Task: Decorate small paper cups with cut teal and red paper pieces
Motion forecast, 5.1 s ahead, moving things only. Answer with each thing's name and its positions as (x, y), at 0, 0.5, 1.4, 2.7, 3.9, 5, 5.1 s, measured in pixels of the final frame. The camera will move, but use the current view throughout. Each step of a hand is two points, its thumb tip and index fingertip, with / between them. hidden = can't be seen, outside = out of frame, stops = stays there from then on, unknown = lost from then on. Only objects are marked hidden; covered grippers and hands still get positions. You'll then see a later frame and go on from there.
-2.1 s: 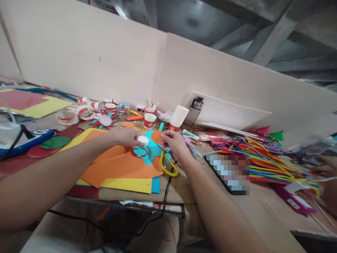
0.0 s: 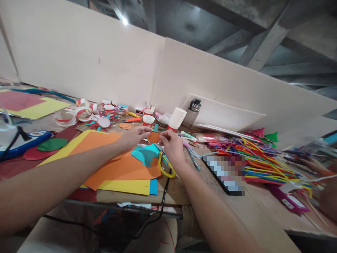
orange paper circle with teal tab: (154, 138) (154, 138) (153, 139) (145, 129) (149, 132) (151, 123) (149, 121)
white paper cup base: hidden hidden (153, 142) (146, 131) (150, 134) (152, 124) (150, 122)
blue hot glue gun: hidden hidden (177, 139) (177, 139) hidden (185, 125) (181, 124)
left hand: (152, 134)/(153, 131) (154, 134)/(155, 132) (155, 139)/(155, 136) (147, 130)/(142, 130) (150, 133)/(145, 134) (151, 123)/(147, 123) (149, 123)/(145, 123)
right hand: (160, 136)/(159, 137) (161, 136)/(161, 138) (155, 138)/(155, 138) (149, 160)/(146, 158) unknown

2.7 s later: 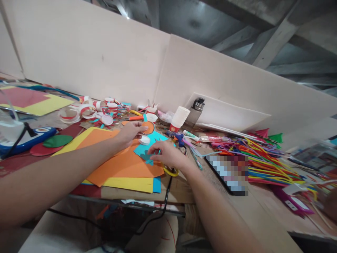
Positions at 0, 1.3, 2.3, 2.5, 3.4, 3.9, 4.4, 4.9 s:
orange paper circle with teal tab: (148, 128) (153, 131) (154, 122) (152, 120) (151, 121) (151, 121) (151, 121) (149, 120)
white paper cup base: (149, 129) (154, 132) (155, 122) (153, 121) (152, 122) (152, 121) (152, 121) (150, 121)
blue hot glue gun: (179, 138) hidden (187, 124) (184, 124) (175, 127) (175, 128) (174, 128) (182, 128)
left hand: (150, 129)/(146, 128) (154, 131)/(148, 132) (155, 122)/(150, 122) (152, 122)/(148, 121) (151, 123)/(149, 122) (151, 123)/(149, 123) (151, 122)/(149, 122) (150, 121)/(146, 121)

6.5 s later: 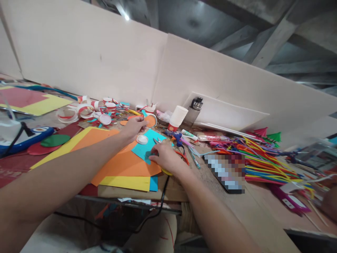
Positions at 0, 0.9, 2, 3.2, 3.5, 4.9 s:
orange paper circle with teal tab: (150, 122) (156, 126) (158, 128) stops
white paper cup base: (151, 122) (157, 126) (159, 128) stops
left hand: (150, 123)/(146, 123) (156, 127)/(152, 127) (159, 130)/(154, 130) (161, 135)/(156, 131) stops
right hand: (150, 157)/(152, 155) (164, 133)/(165, 137) (162, 133)/(165, 136) (160, 135)/(162, 140) (161, 134)/(163, 137) (160, 137)/(161, 141)

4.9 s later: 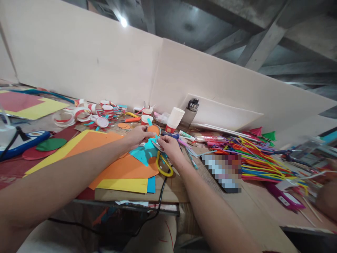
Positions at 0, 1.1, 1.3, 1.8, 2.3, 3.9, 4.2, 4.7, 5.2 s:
orange paper circle with teal tab: (154, 131) (142, 134) (139, 131) (137, 131) (137, 131) (133, 128) (129, 124) (137, 131) (142, 136)
white paper cup base: (155, 131) (143, 134) (140, 132) (138, 132) (138, 132) (135, 128) (130, 123) (139, 132) (142, 137)
white paper cup base: (139, 141) (139, 141) (139, 141) (139, 141) (139, 141) (139, 141) (142, 138) (148, 134) (148, 135)
small teal paper strip: (156, 139) (141, 140) (139, 138) (138, 138) (138, 138) (134, 133) (131, 130) (140, 137) hidden
yellow-handled scissors: (163, 161) (162, 162) (161, 164) (162, 169) stops
left hand: (158, 136)/(153, 133) (142, 138)/(138, 135) (140, 135)/(134, 132) (140, 135)/(135, 130) (140, 134)/(136, 130) (136, 125)/(136, 124) (133, 121)/(134, 122) (142, 129)/(144, 128) (147, 133)/(153, 131)
right hand: (157, 139)/(159, 143) (155, 149)/(158, 151) (153, 150)/(155, 152) (154, 144)/(160, 137) (159, 142)/(163, 136) (152, 145)/(154, 138) unknown

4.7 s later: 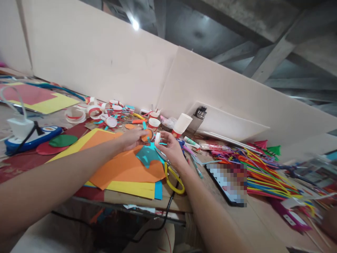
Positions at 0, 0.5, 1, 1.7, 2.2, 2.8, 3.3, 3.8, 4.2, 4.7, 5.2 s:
orange paper circle with teal tab: (147, 135) (153, 141) hidden hidden hidden hidden hidden hidden hidden hidden hidden
white paper cup base: (148, 136) (153, 141) (157, 138) (159, 140) (151, 134) hidden hidden hidden (159, 143) stops
white paper cup base: (157, 139) (160, 141) (162, 139) (162, 139) (153, 132) (160, 141) (160, 138) (159, 140) (161, 142) stops
left hand: (152, 133)/(154, 133) (157, 139)/(163, 137) (157, 137)/(162, 135) (162, 142)/(160, 141) (151, 132)/(156, 128) (158, 141)/(162, 138) (159, 142)/(157, 140) (159, 140)/(158, 138) (159, 144)/(160, 140) stops
right hand: (156, 145)/(159, 134) (155, 144)/(160, 134) (156, 143)/(161, 133) (159, 144)/(163, 133) (160, 142)/(167, 131) (156, 147)/(160, 133) (160, 144)/(163, 134) (160, 143)/(160, 142) (160, 145)/(159, 143) stops

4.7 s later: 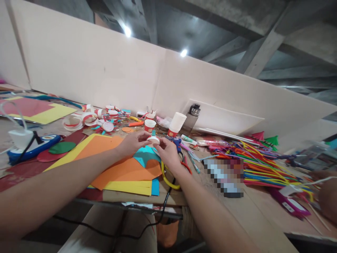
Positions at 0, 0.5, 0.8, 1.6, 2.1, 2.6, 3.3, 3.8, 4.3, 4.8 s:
left hand: (153, 143)/(153, 138) (152, 143)/(153, 140) (151, 143)/(153, 140) (150, 138)/(150, 139) (151, 137)/(150, 140) (149, 130)/(151, 137) (152, 135)/(156, 131) (151, 135)/(156, 134) (152, 137)/(157, 137) (151, 140)/(156, 142)
right hand: (155, 144)/(155, 145) (155, 145)/(155, 145) (153, 144)/(154, 143) (153, 143)/(154, 140) (149, 150)/(155, 137) (150, 146)/(155, 137) (151, 145)/(158, 134) (152, 143)/(156, 136) (151, 144)/(156, 137) (151, 147)/(155, 138)

